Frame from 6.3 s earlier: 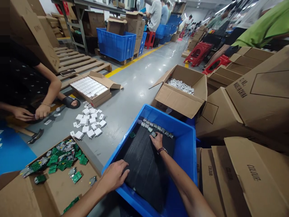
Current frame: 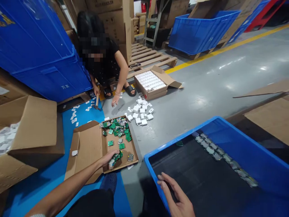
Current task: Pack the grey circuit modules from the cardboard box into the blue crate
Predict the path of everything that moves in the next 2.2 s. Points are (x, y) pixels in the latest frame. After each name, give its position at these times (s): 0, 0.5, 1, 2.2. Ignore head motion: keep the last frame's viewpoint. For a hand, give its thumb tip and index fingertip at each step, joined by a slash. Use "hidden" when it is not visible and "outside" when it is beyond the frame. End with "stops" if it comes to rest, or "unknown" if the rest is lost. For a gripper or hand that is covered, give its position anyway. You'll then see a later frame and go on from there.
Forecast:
bunch of green and grey circuit modules: (116, 159) (174, 167) (170, 169) (174, 170)
left hand: (121, 149)/(120, 154) (186, 159)/(180, 165) (185, 166)/(174, 166) (179, 180)/(168, 175)
right hand: (161, 180)/(160, 173) (186, 159)/(183, 157) (218, 162)/(223, 161) (181, 188)/(187, 180)

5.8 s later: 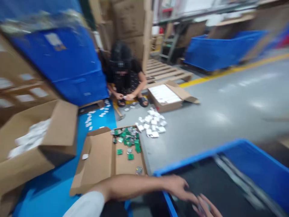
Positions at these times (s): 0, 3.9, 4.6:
left hand: (195, 203)/(187, 190) (194, 177)/(188, 188) (194, 179)/(190, 186)

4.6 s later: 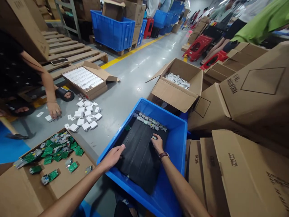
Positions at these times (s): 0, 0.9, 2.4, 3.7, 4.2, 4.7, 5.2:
left hand: (125, 143)/(127, 147) (129, 148)/(128, 154) (129, 151)/(128, 151) (129, 151)/(129, 152) (129, 151)/(129, 151) (128, 152)/(129, 153) (119, 159)/(123, 155)
right hand: (152, 137)/(153, 133) (160, 132)/(163, 130) (161, 139)/(163, 136) (134, 124)/(134, 122) (131, 126)/(132, 119) (128, 126)/(131, 120) (115, 129)/(115, 123)

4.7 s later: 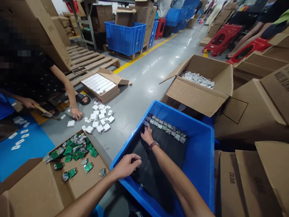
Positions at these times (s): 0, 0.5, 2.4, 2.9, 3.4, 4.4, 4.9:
bunch of green and grey circuit modules: hidden hidden (98, 173) (98, 173) (98, 173) (88, 176) (131, 157)
left hand: (141, 160)/(141, 161) (131, 167)/(136, 163) outside unknown
right hand: (140, 131)/(142, 125) (126, 134)/(126, 128) (108, 139)/(108, 139) unknown

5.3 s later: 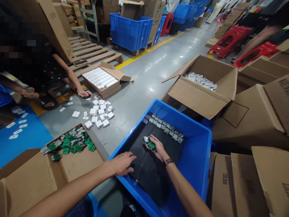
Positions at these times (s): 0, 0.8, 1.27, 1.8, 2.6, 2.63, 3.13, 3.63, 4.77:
green and grey circuit module: hidden hidden hidden (147, 130) (149, 127) (149, 127) (150, 124) (150, 125) hidden
left hand: (136, 169)/(139, 158) (133, 160)/(134, 158) stops
right hand: (149, 137)/(150, 133) (154, 134)/(148, 130) (149, 129)/(149, 126) (147, 132)/(147, 125) (151, 128)/(152, 127) (151, 128)/(152, 127) stops

